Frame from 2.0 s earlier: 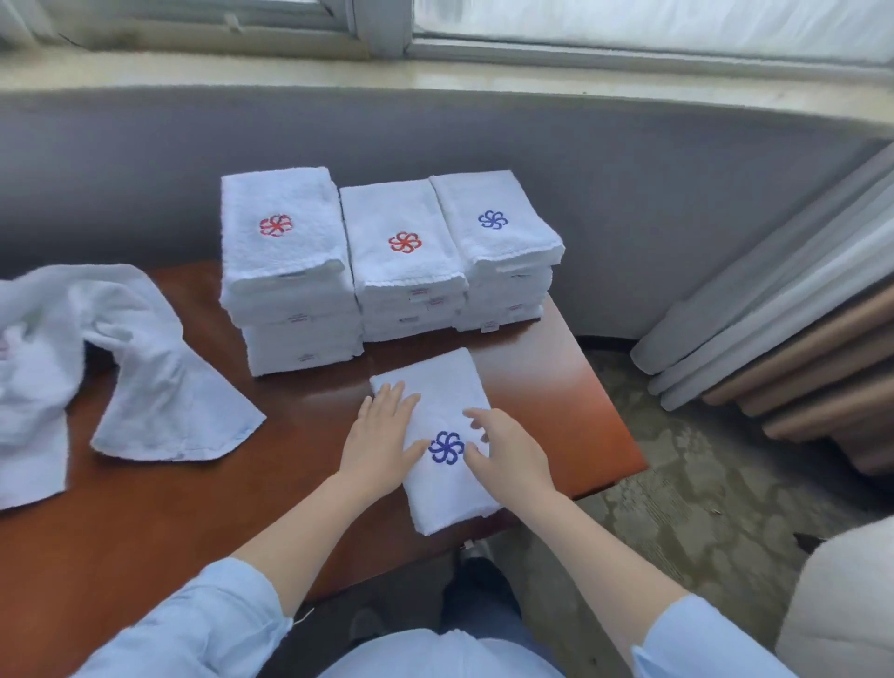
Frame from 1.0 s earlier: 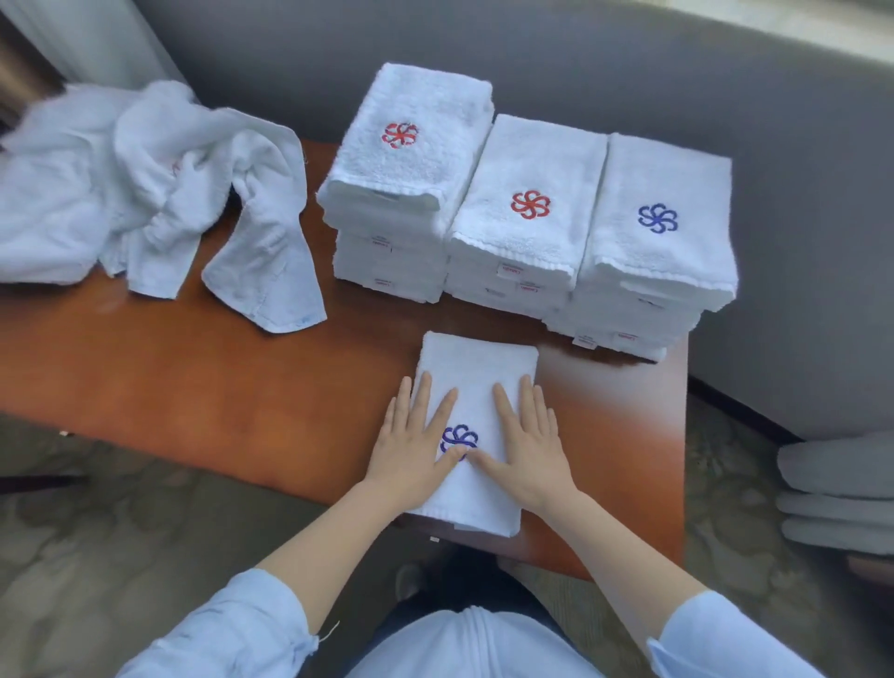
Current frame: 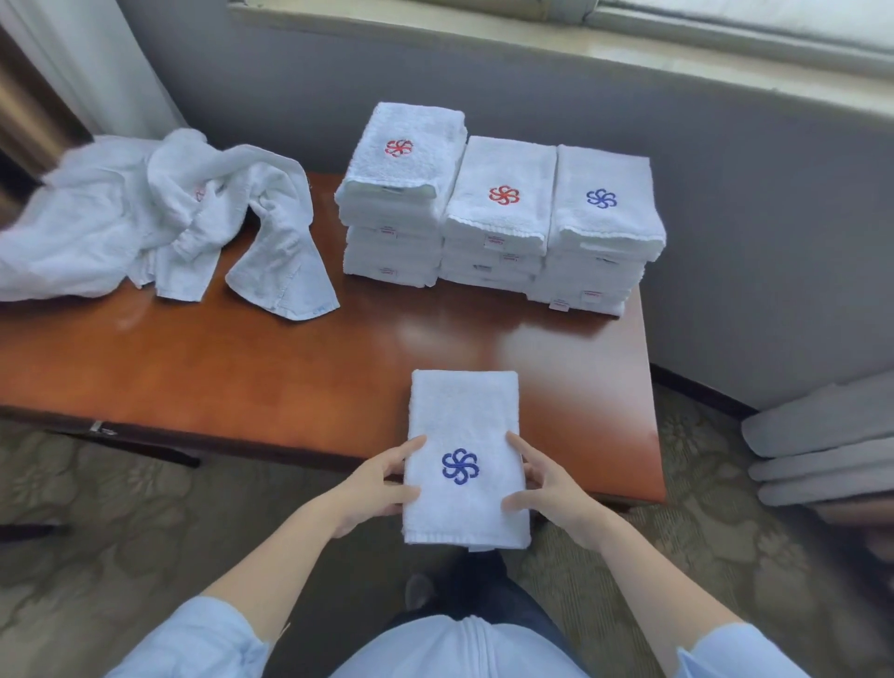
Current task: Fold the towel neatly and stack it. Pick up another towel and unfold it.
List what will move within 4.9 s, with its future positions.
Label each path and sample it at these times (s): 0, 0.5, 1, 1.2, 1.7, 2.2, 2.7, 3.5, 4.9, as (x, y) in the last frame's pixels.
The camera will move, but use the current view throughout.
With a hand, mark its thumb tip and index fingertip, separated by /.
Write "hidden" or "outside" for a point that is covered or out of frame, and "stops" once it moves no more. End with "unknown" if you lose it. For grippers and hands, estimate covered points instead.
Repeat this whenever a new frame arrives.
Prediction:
white towel with blue flower: (465, 456) (459, 473) (479, 304) (506, 210) (513, 152) (503, 175) stops
left hand: (416, 495)/(421, 441) (403, 519)/(414, 439) (416, 348)/(435, 259) (442, 248)/(465, 164) (466, 173)/(481, 119) (462, 196)/(474, 149) (454, 169)/(459, 143) (88, 257)/(95, 227) (202, 231)/(230, 225)
right hand: (504, 508)/(507, 439) (497, 524)/(500, 439) (524, 358)/(531, 269) (549, 262)/(556, 173) (550, 175)/(552, 117) (534, 196)/(537, 157) (503, 169)/(493, 140) (175, 241)/(154, 209) (287, 238)/(272, 224)

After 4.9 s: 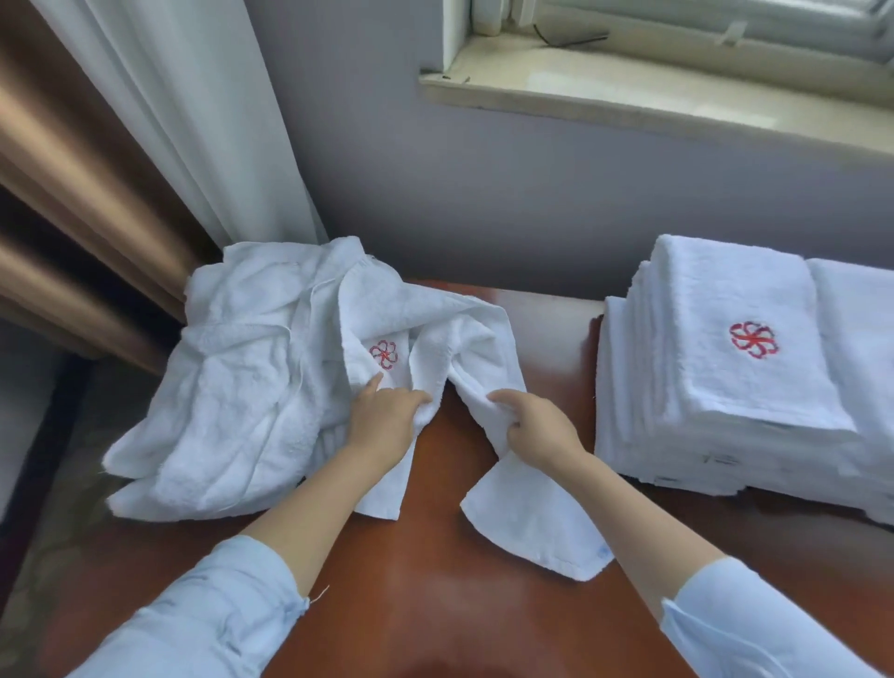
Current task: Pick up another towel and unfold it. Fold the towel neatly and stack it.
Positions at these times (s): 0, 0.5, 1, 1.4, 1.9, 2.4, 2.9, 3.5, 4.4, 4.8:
white towel with red flower: (454, 370) (494, 496) (559, 623) (560, 583) (570, 581) (656, 598) (767, 612) (758, 640) (873, 664) (752, 641)
left hand: (401, 406)/(428, 387) (417, 534)/(439, 503) (575, 676)/(591, 641) (711, 665)/(710, 617) (681, 594)/(684, 595) (875, 604)/(868, 600) outside outside outside/(589, 654) (525, 643)/(515, 618)
right hand: (528, 426)/(490, 391) (612, 593)/(550, 552) outside outside/(802, 649) (808, 670)/outside outside outside outside (728, 652)/(687, 634) (574, 589)/(524, 549)

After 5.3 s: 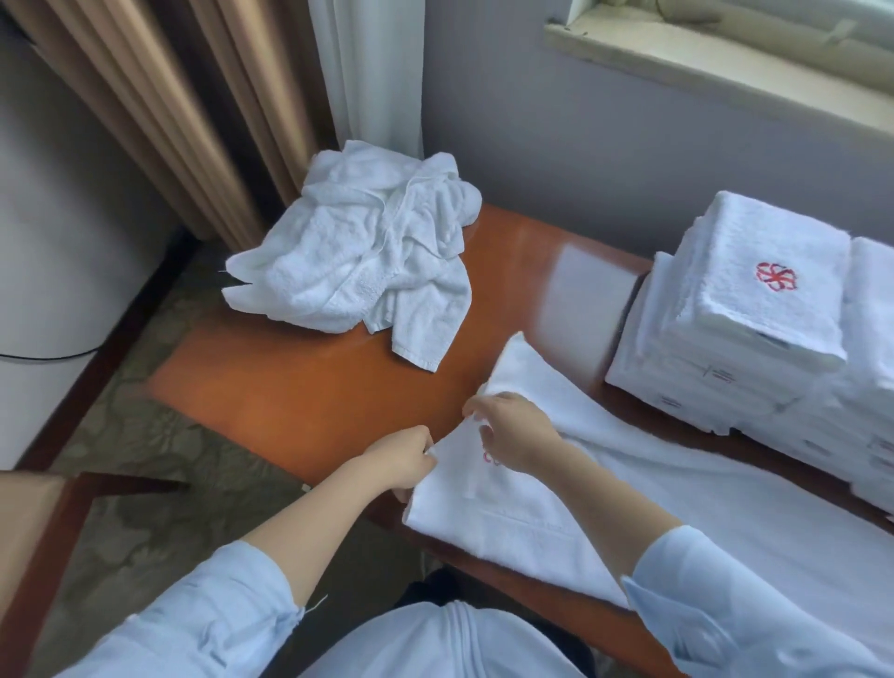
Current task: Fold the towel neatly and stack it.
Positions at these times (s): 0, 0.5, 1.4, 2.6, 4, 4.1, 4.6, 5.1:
white towel with red flower: (657, 503) (652, 516) (637, 524) (650, 529) (690, 595) (687, 583) (657, 530) (652, 522)
left hand: (431, 453)/(429, 458) (416, 435)/(421, 421) (653, 617)/(652, 570) (608, 600)/(607, 582) (638, 569)/(623, 552) (642, 551)/(626, 538) (652, 515)/(682, 503) (766, 655)/(814, 623)
right hand: (492, 419)/(467, 409) (536, 440)/(517, 409) (779, 651)/(765, 628) (843, 676)/(832, 644) outside outside (851, 648)/(886, 614) (827, 669)/(891, 649)

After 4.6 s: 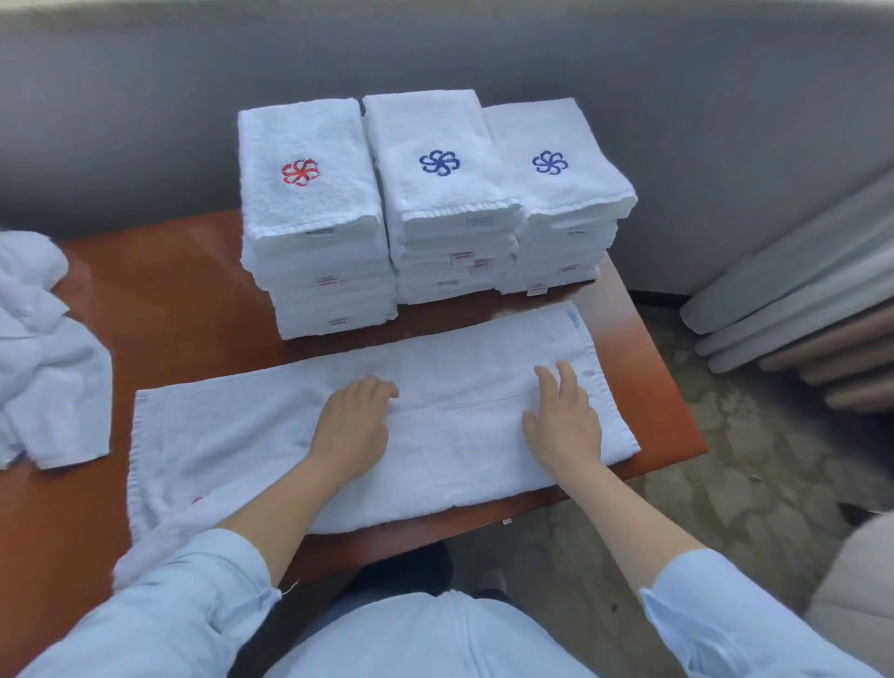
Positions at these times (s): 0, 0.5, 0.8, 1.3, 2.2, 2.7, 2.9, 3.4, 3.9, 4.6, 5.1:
white towel with red flower: (377, 433) (375, 428) (411, 416) (461, 415) (449, 421) (409, 452) (412, 439) (399, 441) (395, 447) (398, 441) (383, 457)
left hand: (367, 424)/(389, 396) (493, 457)/(510, 409) (544, 455)/(551, 383) (580, 433)/(562, 364) (243, 552)/(217, 580) (144, 542)/(142, 552) (167, 605)/(156, 586) (159, 591)/(131, 553) (265, 530)/(226, 491) (217, 436)/(218, 404) (182, 450)/(179, 452)
right hand: (535, 407)/(542, 367) (537, 430)/(564, 384) (573, 399)/(603, 357) (604, 377)/(595, 334) (302, 484)/(310, 467) (271, 476)/(291, 467) (278, 494)/(282, 458) (284, 511)/(269, 459) (317, 516)/(304, 470) (341, 396)/(312, 365) (356, 396)/(338, 394)

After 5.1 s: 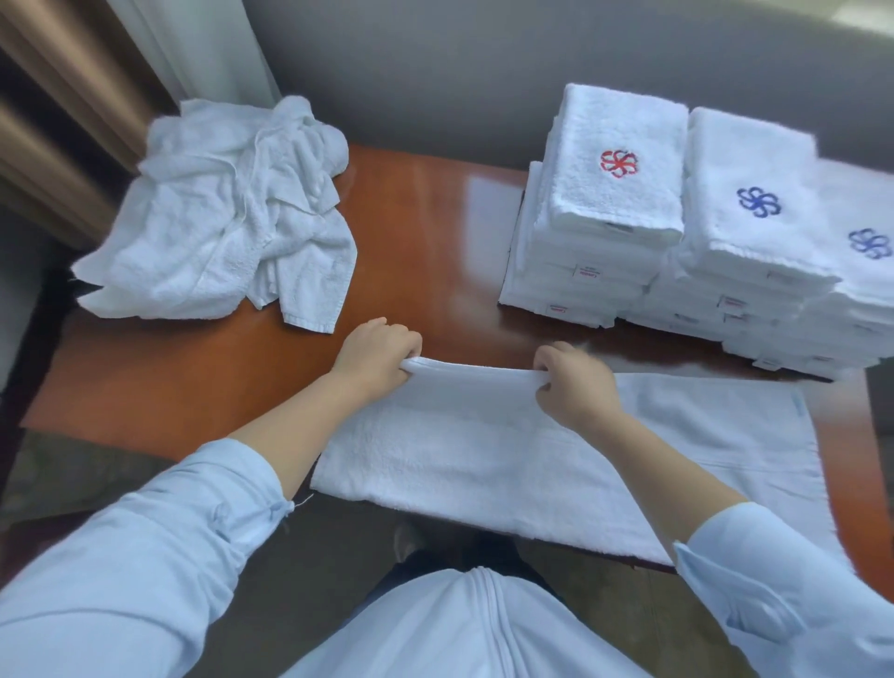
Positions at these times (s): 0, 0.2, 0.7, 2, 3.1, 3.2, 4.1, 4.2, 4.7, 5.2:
white towel with red flower: (573, 454) (573, 467) (573, 486) (514, 450) (573, 447) (576, 449) (555, 453) (555, 453) (543, 452) (590, 460)
left hand: (399, 361)/(402, 363) (384, 384)/(391, 392) (367, 479)/(377, 456) (535, 434)/(534, 417) (673, 418)/(648, 376) (675, 418)/(657, 387) (726, 505)/(718, 474) (713, 488)/(712, 462) (721, 544)/(729, 483) (771, 562)/(765, 513)
right hand: (560, 386)/(547, 376) (558, 411)/(543, 404) (519, 506)/(513, 494) (641, 465)/(634, 424) (735, 403)/(706, 351) (742, 406)/(712, 377) (820, 478)/(782, 463) (810, 475)/(772, 450) (766, 507)/(759, 467) (821, 529)/(821, 522)

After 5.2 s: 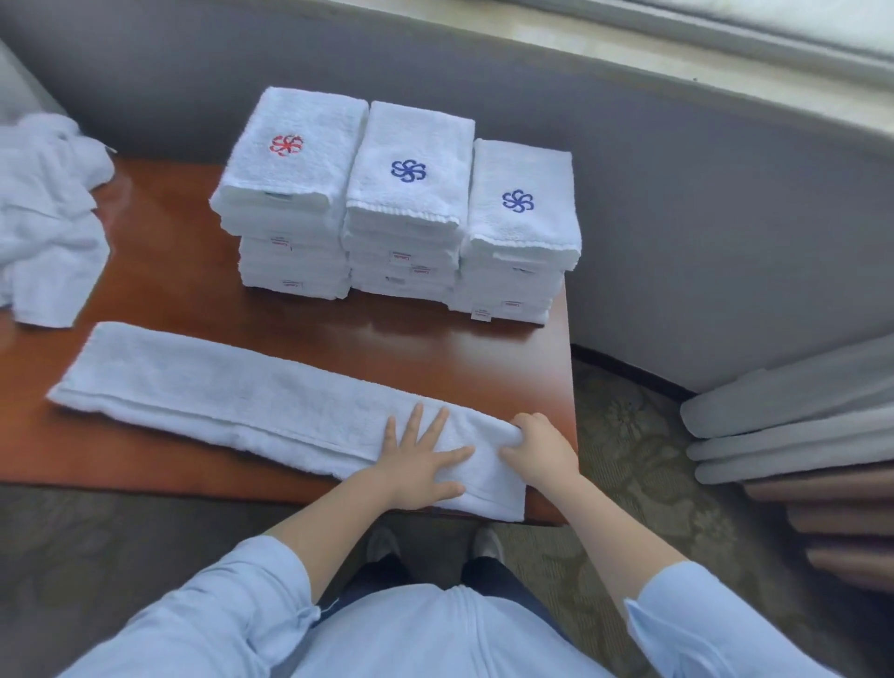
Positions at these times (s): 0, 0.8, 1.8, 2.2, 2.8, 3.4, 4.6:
white towel with red flower: (293, 414) (302, 427) (228, 397) (221, 397) (240, 399) (303, 410) (275, 412)
left hand: (462, 484)/(472, 445) (411, 451)/(414, 447) (259, 408)/(252, 406) (287, 432)/(306, 385) (287, 457)/(316, 381) (339, 446)/(331, 375) (140, 387)/(141, 377)
right hand: (511, 449)/(513, 444) (436, 379)/(426, 393) (312, 418)/(330, 375) (289, 429)/(325, 384) (314, 440)/(335, 388) (384, 438)/(382, 376) (168, 440)/(182, 403)

